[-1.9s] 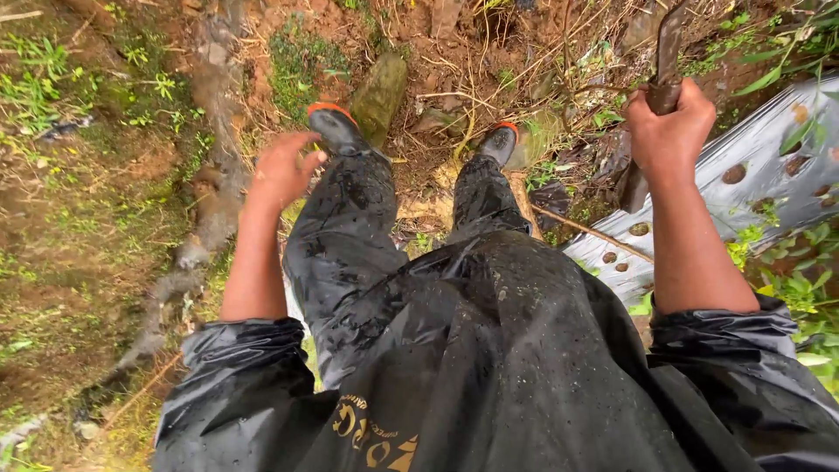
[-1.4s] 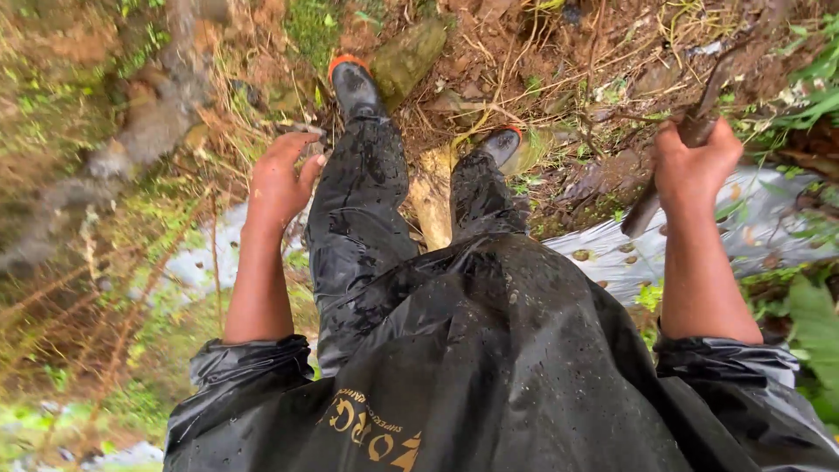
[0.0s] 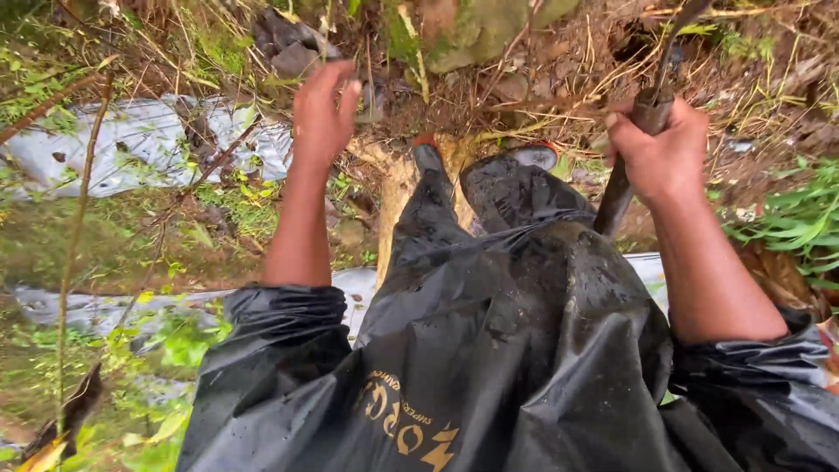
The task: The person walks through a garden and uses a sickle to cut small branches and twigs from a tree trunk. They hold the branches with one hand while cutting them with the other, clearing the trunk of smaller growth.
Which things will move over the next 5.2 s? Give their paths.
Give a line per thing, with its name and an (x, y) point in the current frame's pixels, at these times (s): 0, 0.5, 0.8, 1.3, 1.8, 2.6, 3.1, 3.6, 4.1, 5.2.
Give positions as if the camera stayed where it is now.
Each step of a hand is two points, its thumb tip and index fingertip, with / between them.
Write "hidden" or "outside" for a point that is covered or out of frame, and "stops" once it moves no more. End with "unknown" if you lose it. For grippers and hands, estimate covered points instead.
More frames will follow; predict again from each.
sickle with dark wooden handle: (652, 108) (506, 121) (404, 141) (340, 208) (270, 250) (200, 294) (196, 295) (186, 288) (159, 315) (240, 386)
thin forked brown twig: hidden (356, 138) (309, 182) (288, 282) (270, 277) (242, 335) (226, 332) (242, 322) (221, 338) (290, 401)
left hand: (352, 86)/(355, 68) (315, 153)/(314, 134) (307, 193)/(305, 180) (319, 266)/(283, 234) (290, 280)/(283, 267) (248, 319)/(244, 315) (230, 322)/(217, 321) (238, 303)/(240, 305) (216, 322)/(215, 319) (269, 392)/(261, 390)
right hand: (614, 119)/(617, 118) (477, 135)/(478, 134) (395, 164)/(388, 150) (345, 228)/(335, 220) (282, 270)/(271, 260) (212, 305)/(208, 304) (216, 309)/(211, 302) (212, 298)/(203, 294) (181, 321)/(175, 315) (251, 384)/(252, 379)

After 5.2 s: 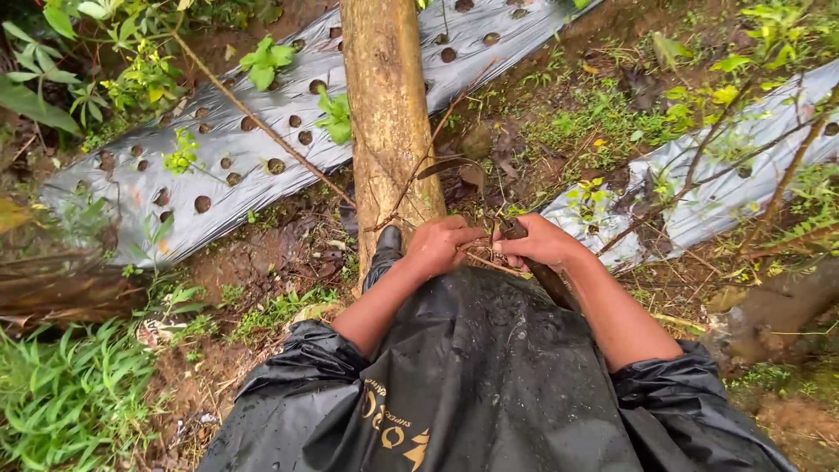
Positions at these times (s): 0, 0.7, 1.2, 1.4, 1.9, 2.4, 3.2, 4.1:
sickle with dark wooden handle: (511, 229) (501, 173) (545, 163) (524, 170) (448, 123) (383, 69) (332, 36) (287, 25)
thin forked brown twig: (439, 231) (430, 171) (396, 168) (415, 168) (383, 123) (340, 89) (265, 96) (235, 81)
left hand: (469, 243)/(481, 238) (472, 193)/(477, 188) (432, 181)/(438, 167) (444, 183)/(447, 169) (419, 145)/(419, 127) (371, 107)/(374, 104) (303, 87)/(305, 84) (260, 80)/(260, 71)
right hand: (495, 249)/(497, 248) (480, 204)/(484, 201) (518, 165)/(521, 155) (500, 171)/(510, 156) (429, 134)/(436, 137) (363, 75)/(365, 74) (314, 51)/(316, 55) (280, 38)/(284, 32)

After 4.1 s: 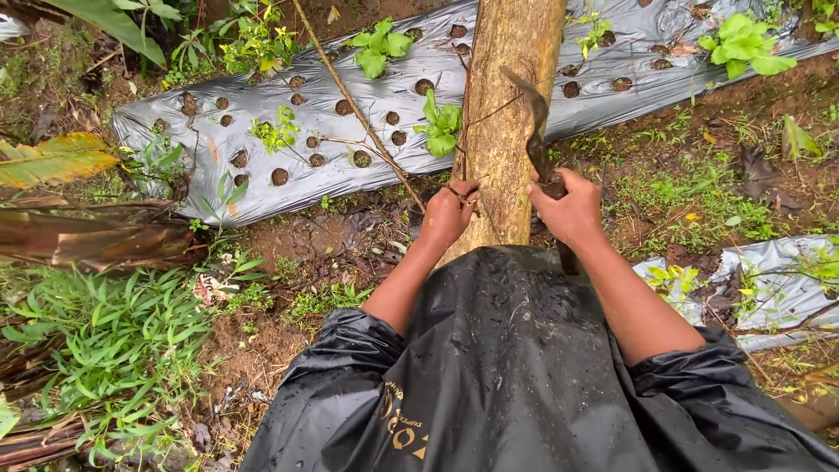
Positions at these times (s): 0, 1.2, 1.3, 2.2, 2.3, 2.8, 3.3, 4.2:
sickle with dark wooden handle: (548, 177) outside outside outside outside outside outside outside
thin forked brown twig: (446, 187) outside outside outside outside outside outside outside
left hand: (474, 195)/(475, 185) outside outside outside outside outside outside outside
right hand: (535, 188)/(539, 181) outside outside outside outside outside outside outside

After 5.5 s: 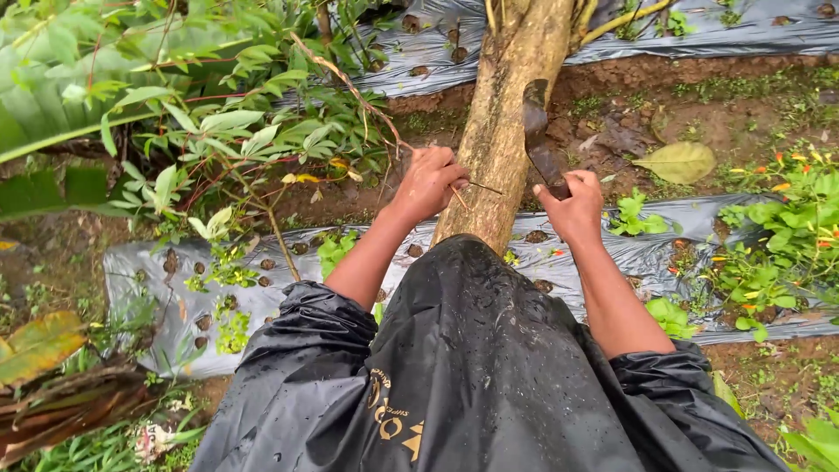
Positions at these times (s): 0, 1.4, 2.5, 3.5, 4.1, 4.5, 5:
sickle with dark wooden handle: (553, 178) (650, 48) outside outside outside outside outside
thin forked brown twig: (401, 144) (475, 45) outside outside outside outside outside
left hand: (466, 183)/(461, 178) (516, 55)/(518, 59) outside outside outside outside outside
right hand: (543, 189)/(558, 184) (614, 47)/(620, 44) outside outside outside outside outside

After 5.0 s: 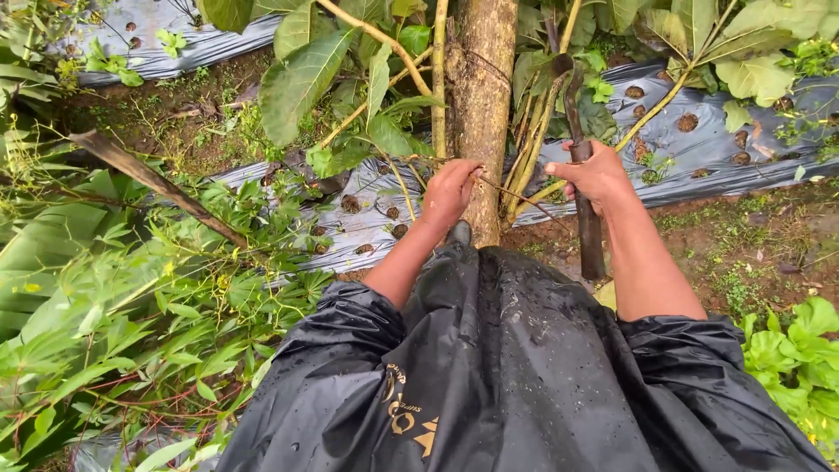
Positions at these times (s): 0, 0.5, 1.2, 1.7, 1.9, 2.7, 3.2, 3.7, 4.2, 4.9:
sickle with dark wooden handle: (579, 148) outside (468, 1) outside outside outside outside outside outside outside
thin forked brown twig: (475, 176) (428, 98) (439, 33) outside outside outside outside outside outside outside
left hand: (478, 173)/(481, 164) (420, 107)/(431, 88) (444, 45)/(453, 33) outside outside outside outside outside outside outside
right hand: (551, 165)/(567, 148) (502, 23)/(507, 19) (454, 25)/(460, 24) outside outside outside outside outside outside outside

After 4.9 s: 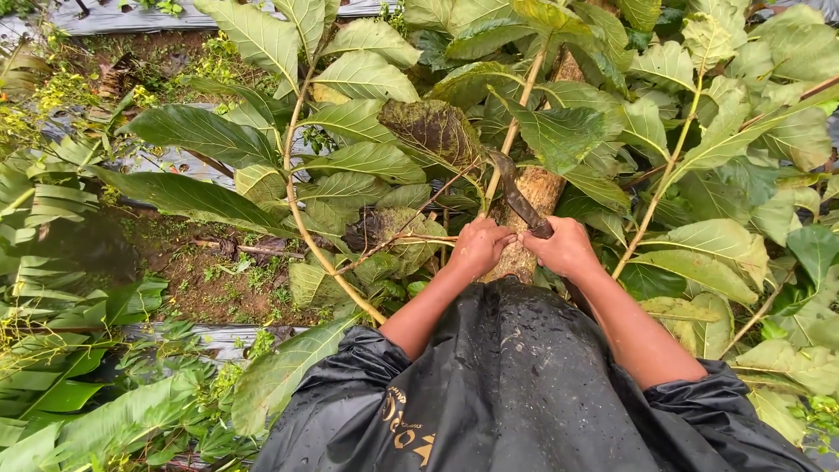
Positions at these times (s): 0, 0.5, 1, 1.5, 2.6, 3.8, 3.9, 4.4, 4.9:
sickle with dark wooden handle: (531, 218) (539, 214) (555, 219) (546, 223) (535, 216) (534, 210) (532, 208) (535, 207) (549, 202)
thin forked brown twig: (417, 233) (427, 234) (435, 228) (424, 232) (440, 235) (438, 242) (441, 242) (439, 250) (437, 233)
left hand: (511, 239)/(510, 236) (520, 232)/(522, 229) (540, 231)/(541, 230) (523, 229)/(522, 235) (517, 235)/(524, 231) (522, 229)/(526, 228) (524, 230)/(527, 230) (522, 222)/(522, 230) (505, 208)/(507, 206)
right hand: (524, 238)/(535, 246) (532, 233)/(549, 242) (551, 232)/(565, 240) (552, 243)/(559, 241) (535, 237)/(545, 233) (537, 229)/(546, 224) (535, 228)/(546, 223) (538, 222)/(551, 222) (549, 216)/(558, 201)

